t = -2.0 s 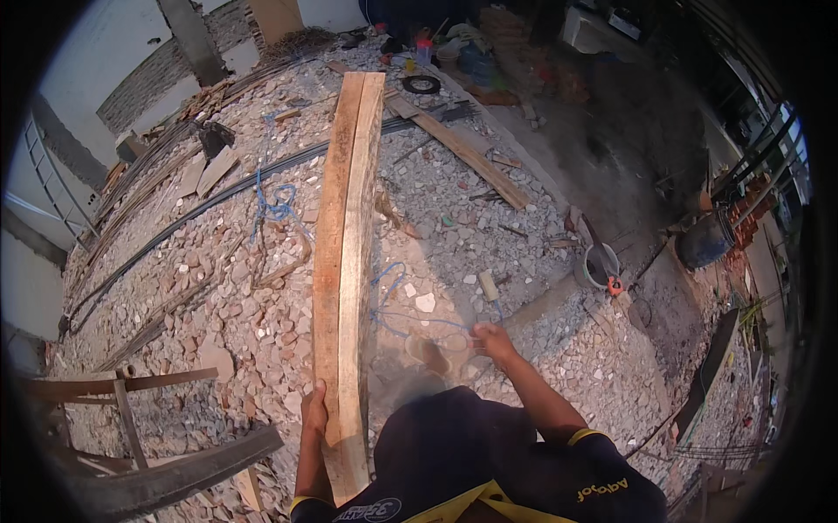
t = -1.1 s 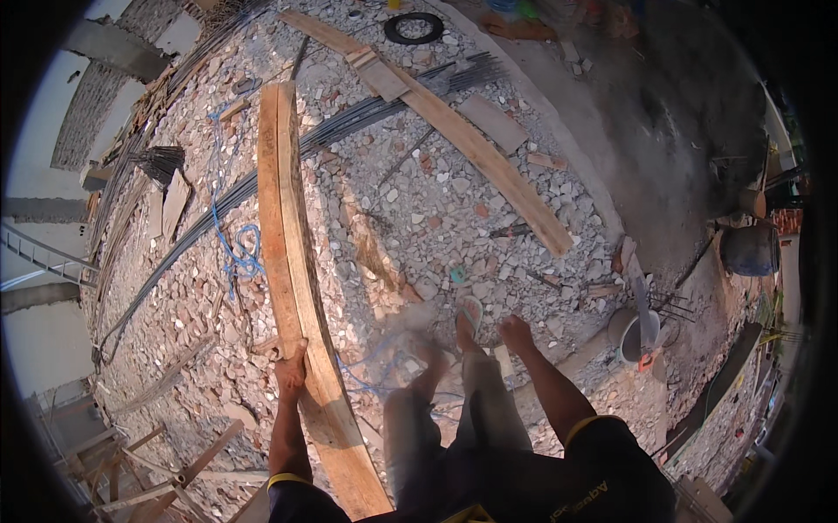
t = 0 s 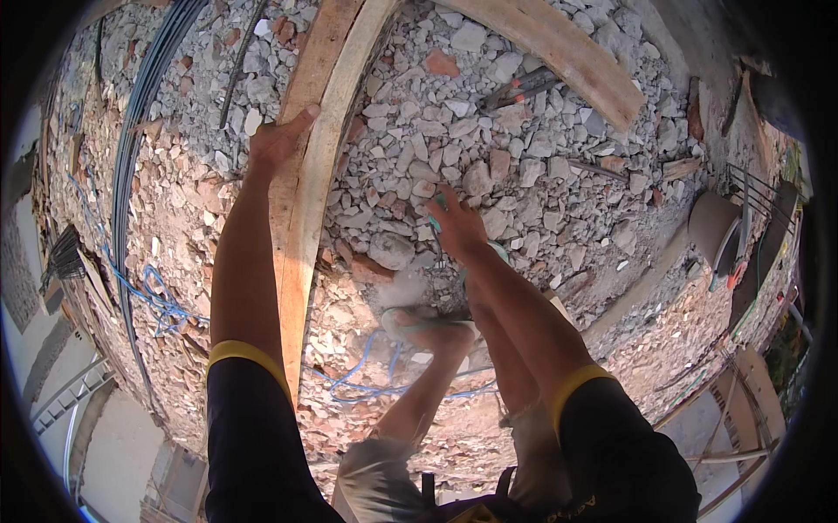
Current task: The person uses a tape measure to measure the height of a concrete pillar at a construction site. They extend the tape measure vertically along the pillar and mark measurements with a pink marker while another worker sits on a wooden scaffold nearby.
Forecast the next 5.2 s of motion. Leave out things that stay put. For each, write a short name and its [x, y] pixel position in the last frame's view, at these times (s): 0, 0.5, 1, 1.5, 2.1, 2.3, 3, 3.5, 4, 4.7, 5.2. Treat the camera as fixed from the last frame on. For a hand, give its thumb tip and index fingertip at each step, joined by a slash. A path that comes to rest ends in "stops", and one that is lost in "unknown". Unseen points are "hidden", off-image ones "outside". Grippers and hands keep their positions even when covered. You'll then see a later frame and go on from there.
long wooden planks: [312, 137] [355, 170] [355, 170] [355, 170] [355, 170] hidden hidden hidden hidden hidden hidden
pink and teal tape measure: [437, 212] [608, 421] [393, 498] [184, 476] outside outside outside outside outside outside outside
left hand: [318, 110]/[281, 138] [379, 272]/[344, 255] outside/[367, 522] outside outside outside outside outside outside outside outside
right hand: [443, 234]/[428, 201] [611, 383]/[617, 371] [70, 159]/[92, 97] [175, 472]/[178, 465] outside outside outside outside outside outside outside

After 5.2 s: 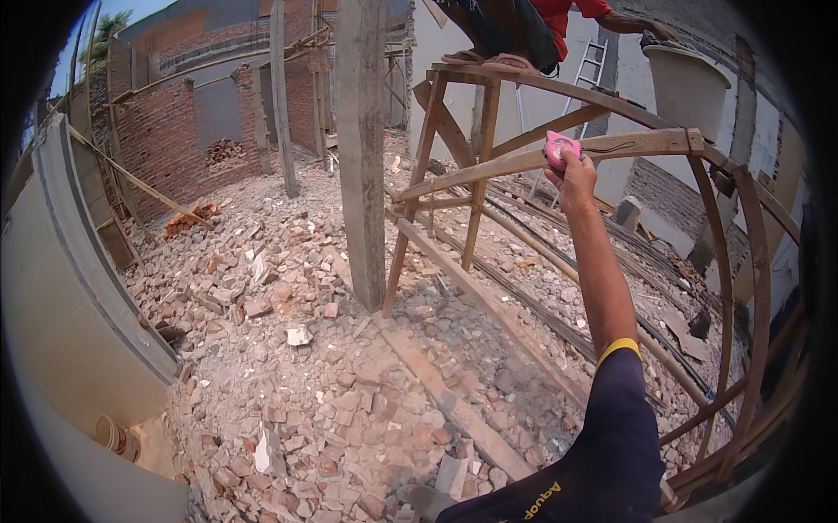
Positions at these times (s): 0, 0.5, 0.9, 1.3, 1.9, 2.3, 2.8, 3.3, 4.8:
pink and teal tape measure: [562, 150] [614, 142] [686, 81] [604, 103] [416, 340] [385, 437] [316, 503] [262, 449] [217, 162]
left hand: outside [229, 477]/[229, 479] [238, 453]/[237, 453] [295, 387]/[288, 380] [437, 348]/[410, 322] [401, 450]/[394, 421] [344, 497]/[339, 495] [267, 469]/[264, 468] [238, 166]/[237, 163]
right hand: [563, 149]/[564, 148] [616, 139]/[617, 138] [684, 82]/[696, 80] [615, 100]/[608, 101] [436, 323]/[434, 315] [390, 429]/[392, 430] [571, 227]/[570, 230] [679, 222]/[672, 228] [331, 274]/[327, 274]

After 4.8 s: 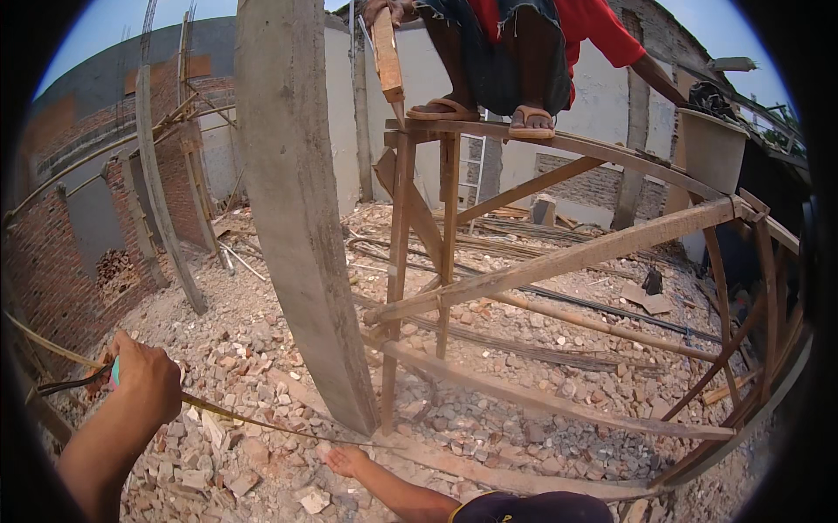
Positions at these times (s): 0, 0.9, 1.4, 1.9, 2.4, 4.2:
pink and teal tape measure: [115, 373] [187, 315] [162, 421] [348, 359] [308, 400] [351, 435]
left hand: [163, 405]/[156, 395] [189, 306]/[186, 308] [156, 454]/[157, 451] [294, 472]/[296, 468] [354, 435]/[351, 434] unknown
right hand: [341, 446]/[335, 447] [359, 409]/[343, 410] [422, 412]/[413, 413] [397, 207]/[388, 213] [354, 138]/[348, 149] [334, 440]/[341, 431]

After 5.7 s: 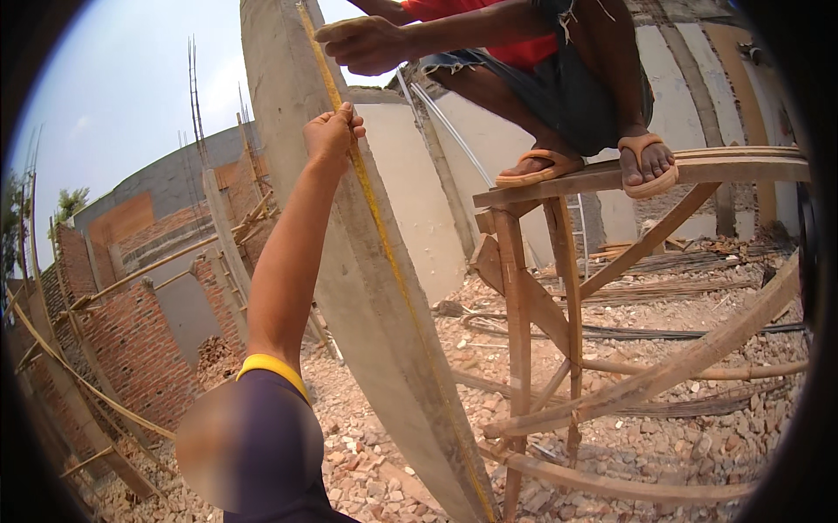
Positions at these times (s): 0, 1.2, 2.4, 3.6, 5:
pink and teal tape measure: [487, 510] [494, 506] [485, 462] [466, 444] [435, 417]
left hand: [350, 103]/[354, 115] [444, 396]/[460, 368] [430, 370]/[449, 351] [447, 403]/[447, 384] [411, 260]/[421, 264]
right hand: outside/[474, 520] [475, 515]/[478, 503] [467, 468]/[477, 449] [461, 449]/[467, 431] [442, 423]/[459, 405]

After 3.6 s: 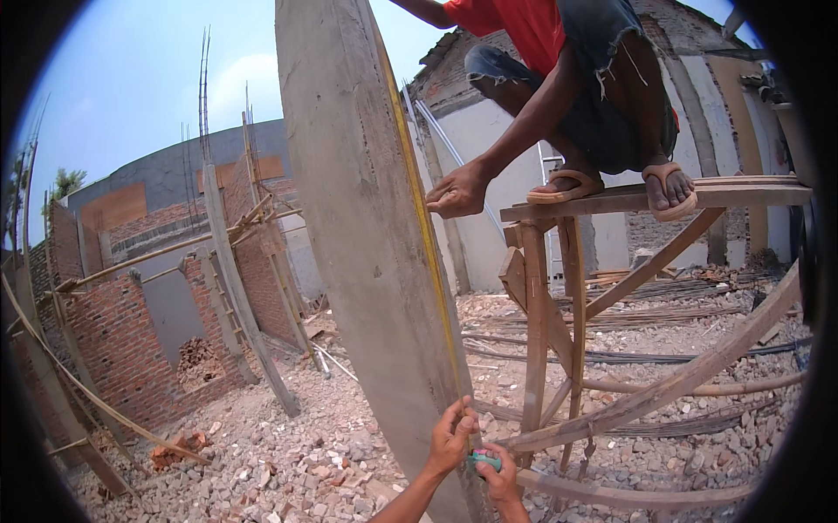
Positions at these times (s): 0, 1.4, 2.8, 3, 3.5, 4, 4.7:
pink and teal tape measure: [486, 459] [458, 431] [483, 406] [483, 405] [473, 406] stops
left hand: [471, 417]/[468, 398] [445, 267]/[452, 273] [389, 153]/[338, 120] [385, 156]/[332, 119] [389, 152]/[330, 115] [388, 153]/[324, 121] [389, 161]/[339, 121]
right hand: [478, 464]/[482, 446] [458, 438]/[473, 420] [477, 384]/[472, 392] [475, 384]/[471, 391] [460, 389]/[453, 399] stops

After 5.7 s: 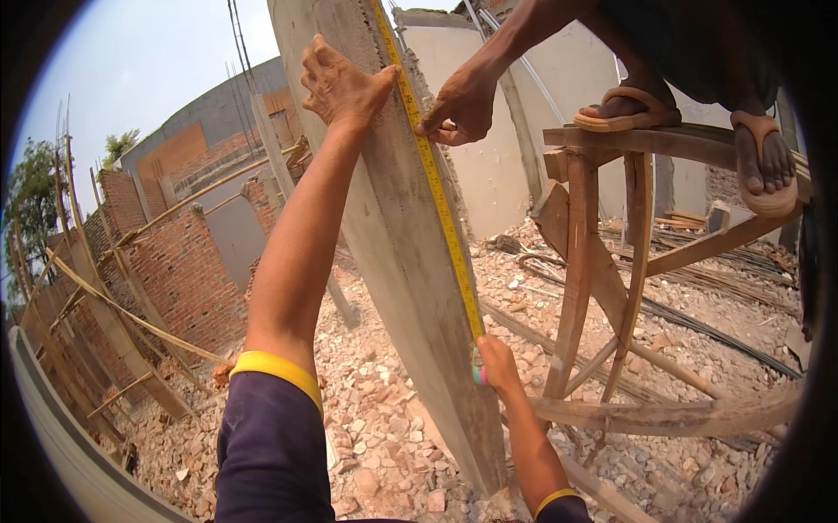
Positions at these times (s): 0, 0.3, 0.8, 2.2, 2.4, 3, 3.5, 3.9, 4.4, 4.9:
left hand: [394, 71]/[321, 39] [395, 69]/[321, 37] [394, 67]/[318, 37] [391, 77]/[322, 44] [389, 76]/[321, 44] [391, 72]/[321, 40] [394, 67]/[316, 42] [386, 67]/[304, 45] stops

